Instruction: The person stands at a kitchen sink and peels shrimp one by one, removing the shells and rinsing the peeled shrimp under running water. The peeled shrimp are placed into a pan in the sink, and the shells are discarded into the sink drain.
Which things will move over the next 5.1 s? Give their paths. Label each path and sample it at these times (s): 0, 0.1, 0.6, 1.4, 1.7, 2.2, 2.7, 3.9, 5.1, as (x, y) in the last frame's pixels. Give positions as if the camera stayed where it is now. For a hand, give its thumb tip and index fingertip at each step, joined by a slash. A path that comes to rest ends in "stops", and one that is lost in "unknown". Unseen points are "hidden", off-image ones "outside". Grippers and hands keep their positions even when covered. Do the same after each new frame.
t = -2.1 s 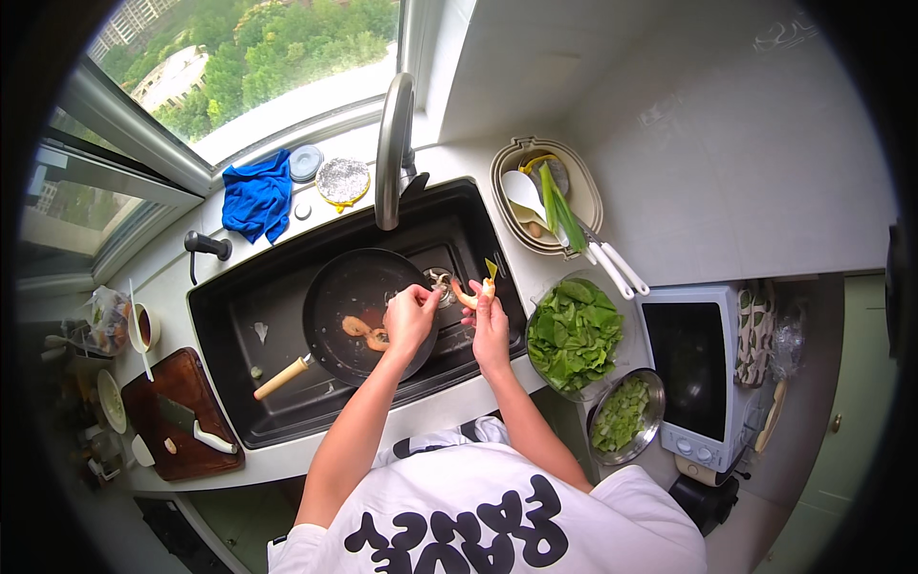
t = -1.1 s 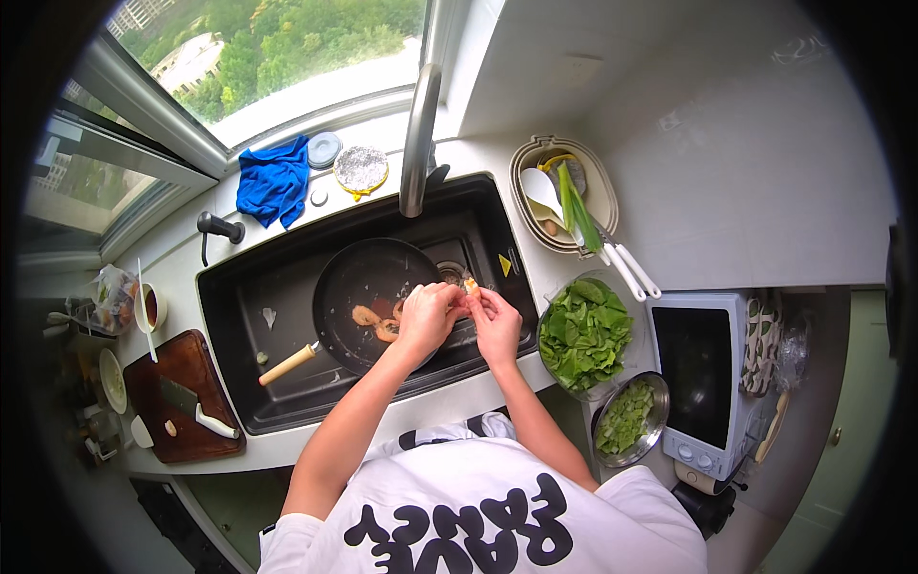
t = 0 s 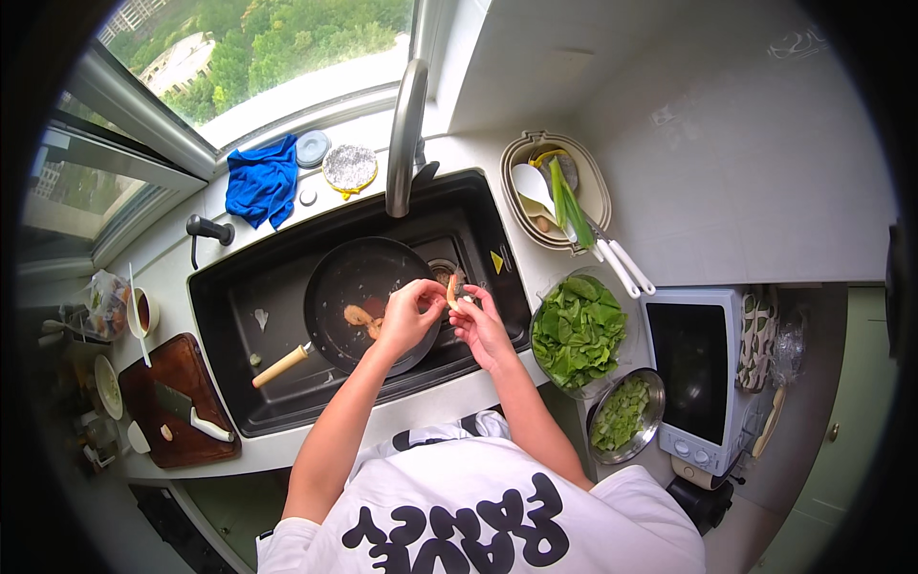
peeled curled shrimp: (453, 294) (456, 292) (460, 289) (474, 323) (472, 327) (464, 334) (459, 331) (456, 313) (475, 319)
left hand: (444, 301)/(442, 292) (446, 301)/(446, 289) (452, 309)/(453, 299) (470, 283)/(488, 268) (458, 317)/(463, 307) (445, 321)/(447, 310) (442, 317)/(441, 311) (431, 285)/(429, 288) (451, 274)/(454, 262)
right hand: (462, 300)/(463, 294) (464, 299)/(461, 295) (462, 295)/(450, 301) (480, 302)/(462, 316) (473, 304)/(460, 319) (459, 309)/(447, 325) (455, 306)/(443, 323) (459, 314)/(458, 312) (486, 300)/(469, 303)

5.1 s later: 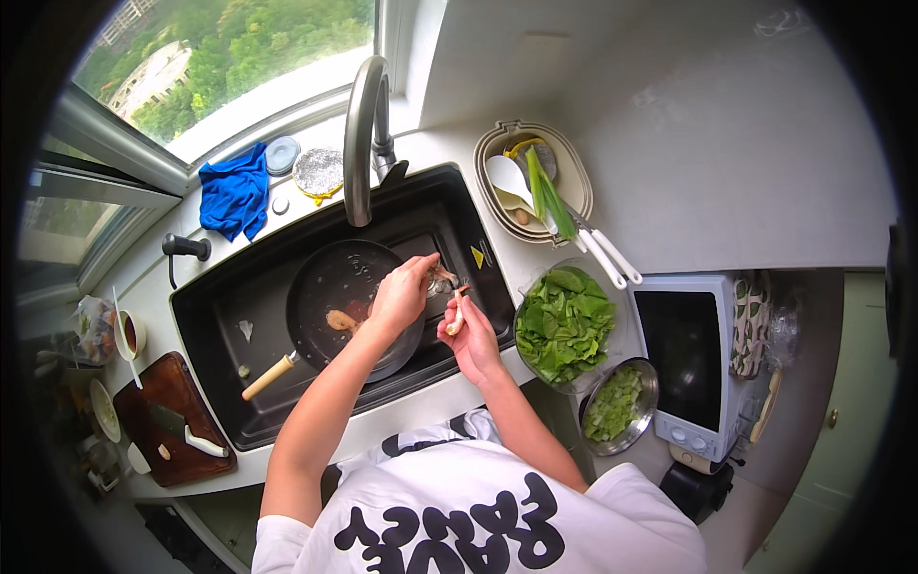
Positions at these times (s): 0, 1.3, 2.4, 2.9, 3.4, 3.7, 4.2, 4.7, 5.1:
peeled curled shrimp: (456, 319) (369, 299) (191, 389) (177, 450) stops
orange shell-on shrimp: hidden hidden (387, 316) (395, 294) (405, 310) (417, 313) (396, 313) (385, 307) (368, 307)
left hand: (429, 273)/(431, 261) (367, 318)/(358, 302) (197, 399)/(190, 394) (181, 456)/(177, 462) (400, 317)/(390, 303) (410, 314)/(405, 308) (288, 358)/(279, 344) (193, 446)/(171, 445) (186, 445)/(172, 451)
right hand: (466, 299)/(449, 302) (373, 298)/(363, 295) (390, 313)/(383, 295) (408, 280)/(411, 277) (418, 295)/(415, 296) (420, 301)/(420, 300) (404, 305)/(405, 298) (404, 314)/(402, 293) (379, 324)/(381, 308)

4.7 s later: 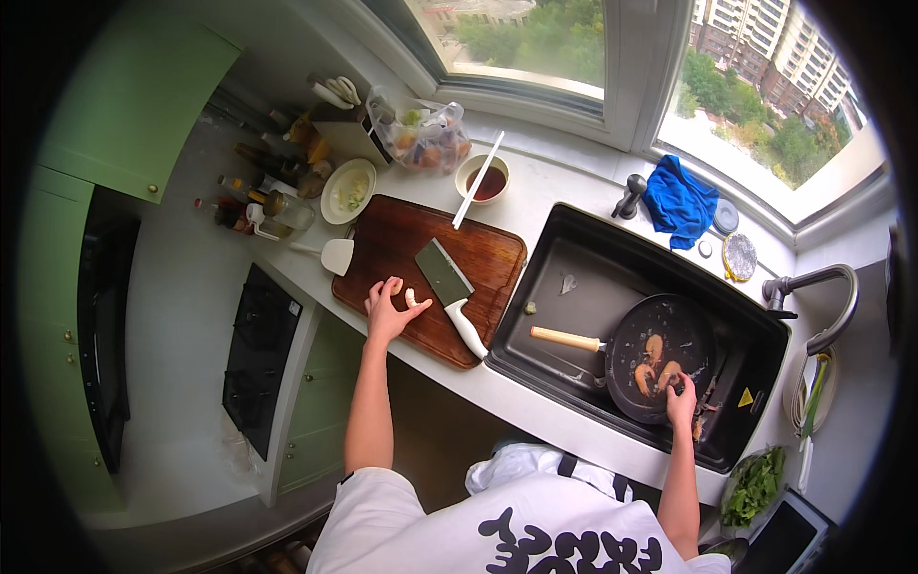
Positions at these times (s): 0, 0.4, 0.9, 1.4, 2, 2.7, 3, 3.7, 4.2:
peeled curled shrimp: (412, 298) (414, 293) (401, 288) (400, 286) (398, 293) (344, 210) hidden hidden hidden
small peeled shrimp: (393, 286) (399, 297) (378, 273) (388, 288) (387, 295) hidden hidden hidden hidden
orange shell-on shrimp: (668, 373) (667, 364) (665, 366) (665, 366) (665, 366) (665, 366) (665, 366) (663, 379) (707, 382)
left hand: (421, 307)/(395, 283) (419, 301)/(395, 288) (387, 274)/(379, 269) (405, 297)/(394, 287) (402, 301)/(388, 292) (349, 208)/(338, 211) (325, 203)/(310, 204) (665, 381)/(669, 365) (706, 384)/(710, 371)
right hand: (670, 388)/(680, 374) (655, 380)/(664, 370) (659, 389)/(665, 381) (657, 402)/(662, 396) (655, 406)/(660, 400) (656, 411)/(658, 407) (662, 400)/(666, 397) (671, 371)/(670, 365) (712, 382)/(721, 371)

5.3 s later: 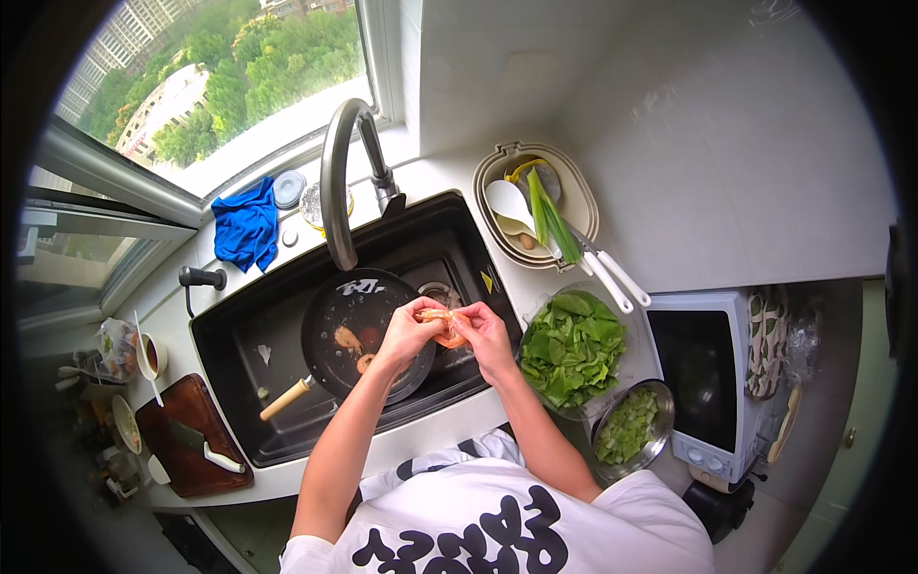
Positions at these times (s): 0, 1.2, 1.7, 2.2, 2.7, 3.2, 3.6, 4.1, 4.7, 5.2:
left hand: (445, 324)/(445, 314) (453, 314)/(452, 303) (438, 343)/(443, 327) (431, 326)/(431, 321) (435, 327)/(435, 328) (438, 312)/(447, 293) (438, 337)/(434, 332) (428, 344)/(429, 339) (432, 333)/(431, 332) (430, 321)/(430, 322)
right hand: (456, 318)/(455, 315) (474, 319)/(462, 310) (453, 314)/(441, 316) (450, 321)/(443, 325) (454, 311)/(455, 316) (465, 312)/(463, 318) (449, 320)/(448, 326) (443, 332)/(442, 338) (444, 320)/(442, 319) (448, 321)/(450, 317)

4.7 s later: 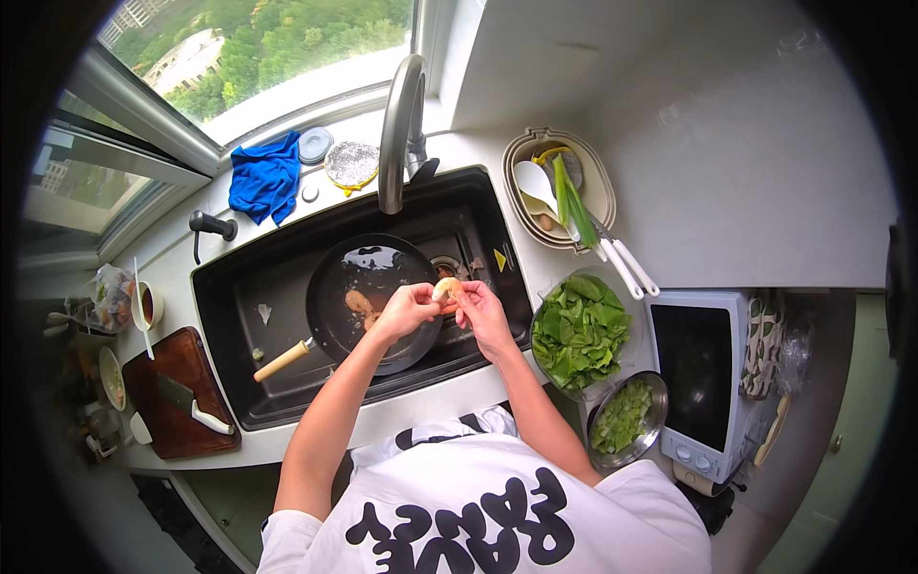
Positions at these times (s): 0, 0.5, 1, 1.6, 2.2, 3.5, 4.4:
orange shell-on shrimp: (446, 288) (456, 290) (448, 299) (441, 327) (442, 323) (447, 329) (443, 334)
left hand: (444, 303)/(442, 302) (444, 290)/(444, 291) (440, 289)/(445, 271) (437, 324)/(439, 318) (437, 311)/(437, 304) (440, 324)/(440, 316) (434, 322)/(437, 316)
right hand: (458, 291)/(456, 290) (460, 293)/(462, 289) (459, 296)/(456, 296) (449, 308)/(447, 314) (450, 305)/(452, 310) (449, 305)/(448, 312) (442, 305)/(446, 313)

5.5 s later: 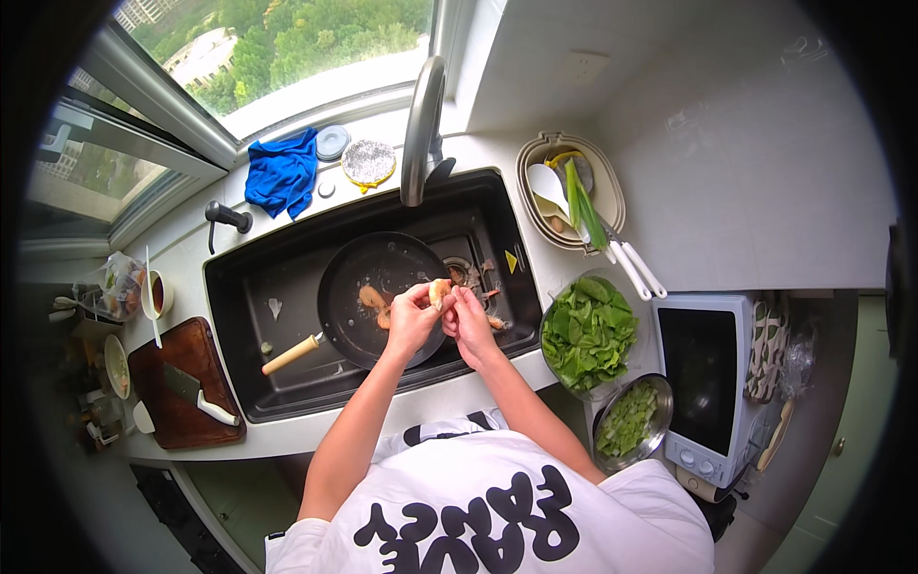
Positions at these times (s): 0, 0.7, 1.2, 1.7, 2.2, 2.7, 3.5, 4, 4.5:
orange shell-on shrimp: (439, 291) (445, 316) (441, 317) (448, 315) (445, 318) (450, 317) (453, 332) (451, 279) (395, 295)
left hand: (449, 295)/(448, 285) (435, 314)/(434, 304) (421, 293)/(420, 294) (435, 312)/(435, 299) (422, 303)/(416, 306) (433, 311)/(432, 301) (400, 268)/(392, 268) (449, 280)/(451, 258) (393, 287)/(401, 295)
right hand: (456, 288)/(449, 299) (445, 303)/(436, 297) (439, 306)/(433, 302) (446, 302)/(448, 302) (447, 299)/(451, 301) (455, 301)/(448, 298) (454, 310)/(448, 312) (466, 269)/(458, 267) (451, 291)/(447, 288)

